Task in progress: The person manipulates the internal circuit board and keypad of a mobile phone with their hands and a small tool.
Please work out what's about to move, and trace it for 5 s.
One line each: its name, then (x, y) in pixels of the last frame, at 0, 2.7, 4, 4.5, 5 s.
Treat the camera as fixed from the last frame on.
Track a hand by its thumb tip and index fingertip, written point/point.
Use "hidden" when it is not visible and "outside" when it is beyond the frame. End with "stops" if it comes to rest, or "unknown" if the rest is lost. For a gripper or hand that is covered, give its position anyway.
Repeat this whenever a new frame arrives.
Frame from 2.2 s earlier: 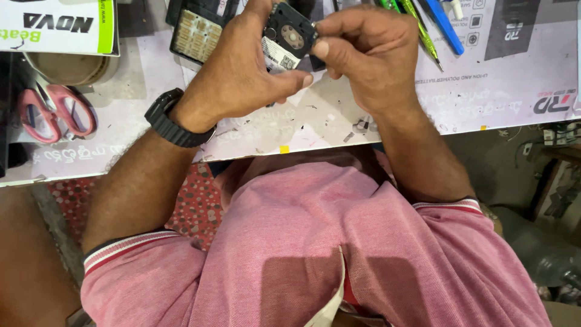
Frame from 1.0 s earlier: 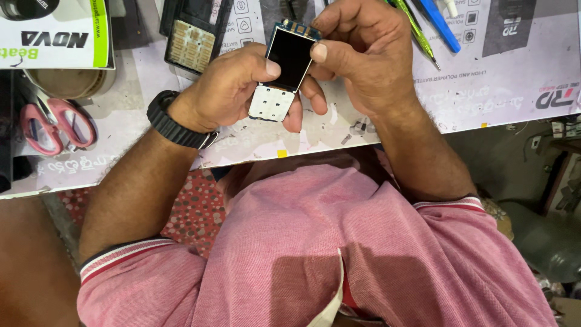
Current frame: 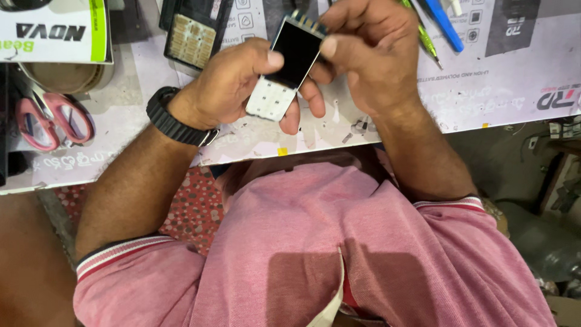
phone circuit board with screen and white keypad: (285, 68) (228, 4) (278, 37) (275, 47) (276, 42)
black phone battery: hidden hidden (328, 22) (308, 21) (286, 21)
left hand: (278, 53)/(324, 78) outside (261, 2)/(284, 4) (265, 1)/(285, 7) outside/(287, 3)

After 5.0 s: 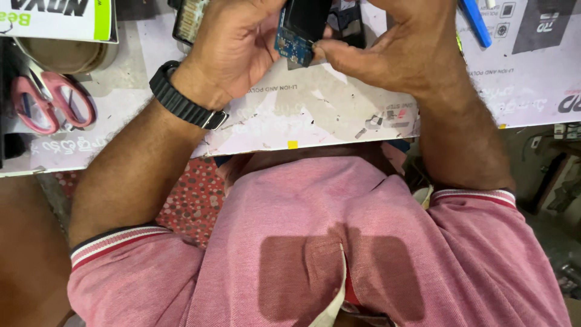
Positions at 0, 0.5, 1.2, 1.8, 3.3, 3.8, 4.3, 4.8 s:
phone circuit board with screen and white keypad: (295, 38) (298, 43) (299, 44) (301, 46) (304, 37) (314, 23) (306, 12) outside
black phone battery: (308, 15) (313, 20) (312, 20) (314, 22) (316, 24) (322, 14) (328, 6) hidden
left hand: outside outside/(305, 6) outside outside/(297, 13) (298, 3)/outside (302, 7)/(302, 4) (303, 10)/outside outside/(285, 4)
right hand: (331, 47)/(341, 2) (335, 52)/(352, 10) (338, 56)/(348, 6) (331, 56)/(339, 0) (323, 56)/(342, 11) (325, 47)/outside unknown

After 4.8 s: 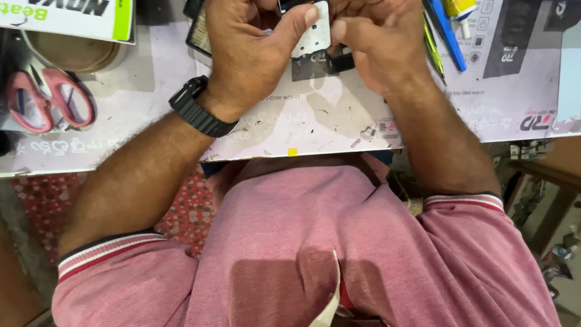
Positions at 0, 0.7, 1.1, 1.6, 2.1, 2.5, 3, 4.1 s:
phone circuit board with screen and white keypad: (307, 15) (317, 22) (323, 17) (324, 15) (321, 16) (319, 17) (324, 7) (321, 13)
left hand: (313, 9)/(290, 18) (312, 22)/(293, 26) (306, 34)/(300, 5) (310, 27)/(297, 9) (307, 27)/(300, 13) (309, 22)/(302, 19) (318, 21)/outside (313, 24)/outside
right hand: (338, 29)/(334, 11) (332, 20)/(330, 12) (335, 8)/(336, 6) (338, 8)/(342, 15) (338, 16)/(338, 13) (339, 22)/(337, 18) (337, 10)/(332, 2) (339, 23)/(333, 19)

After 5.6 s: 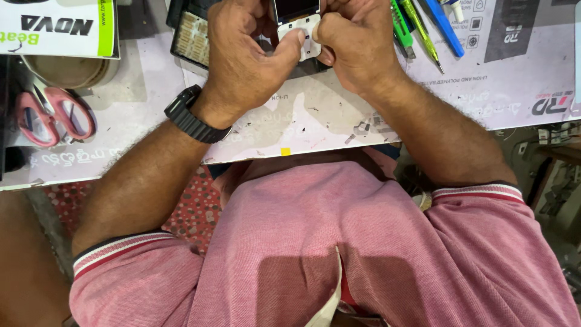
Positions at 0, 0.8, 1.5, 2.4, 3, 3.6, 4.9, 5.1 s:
phone circuit board with screen and white keypad: (298, 18) (296, 21) (294, 16) (297, 21) (296, 21) outside (279, 42) (281, 45)
left hand: (299, 32)/(282, 19) (301, 30)/(280, 26) (298, 22)/(283, 16) (297, 29)/(279, 24) (300, 26)/(279, 26) (298, 1)/outside outside outside/(291, 1)
right hand: (307, 14)/(292, 5) (311, 23)/(302, 19) (307, 29)/(299, 7) (309, 19)/(305, 22) (319, 32)/(327, 39) (273, 40)/outside (302, 51)/(326, 13) unknown

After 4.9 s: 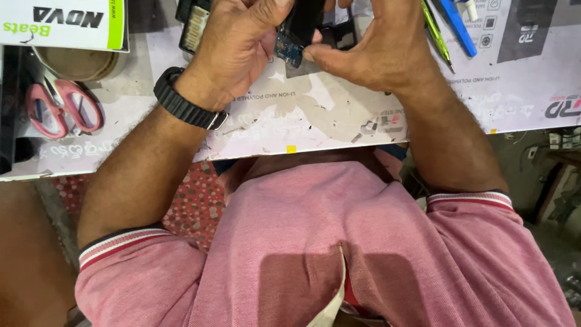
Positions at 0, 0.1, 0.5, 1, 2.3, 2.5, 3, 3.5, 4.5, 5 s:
phone circuit board with screen and white keypad: (291, 41) (294, 44) (294, 47) (301, 33) (294, 22) (291, 18) (293, 26) (292, 43) (295, 47) (297, 48)
black phone battery: (304, 18) (307, 21) (308, 27) (340, 22) (326, 35) (335, 28) (332, 18) (326, 19) (314, 20) (313, 20)
left hand: outside outside (289, 6)/(303, 6) outside outside outside outside outside/(302, 0) outside/(302, 10) outside

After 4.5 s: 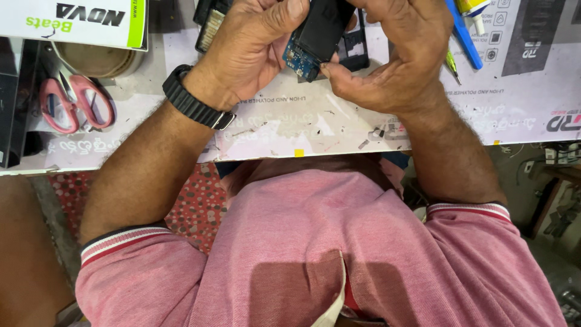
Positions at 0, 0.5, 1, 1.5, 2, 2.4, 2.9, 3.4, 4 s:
phone circuit board with screen and white keypad: (304, 53) (306, 53) (306, 51) (306, 54) (307, 55) (309, 55) (311, 50) (318, 43) (325, 38)
black phone battery: (323, 27) (323, 27) (324, 25) (323, 29) (323, 31) (324, 32) (325, 34) (327, 35) (334, 31)
left hand: (294, 2)/(312, 18) (299, 5)/(325, 5) (299, 4)/(306, 14) (303, 6)/(308, 22) (304, 6)/(309, 21) (306, 11)/(312, 14) (314, 18)/(316, 19) (312, 16)/(319, 23) (315, 21)/(314, 19)
right hand: (327, 62)/outside (329, 58)/outside (329, 56)/(353, 1) (329, 61)/(350, 13) (327, 62)/(346, 9) (328, 66)/(344, 14) (320, 65)/(339, 15) (329, 63)/(345, 5) (324, 63)/outside

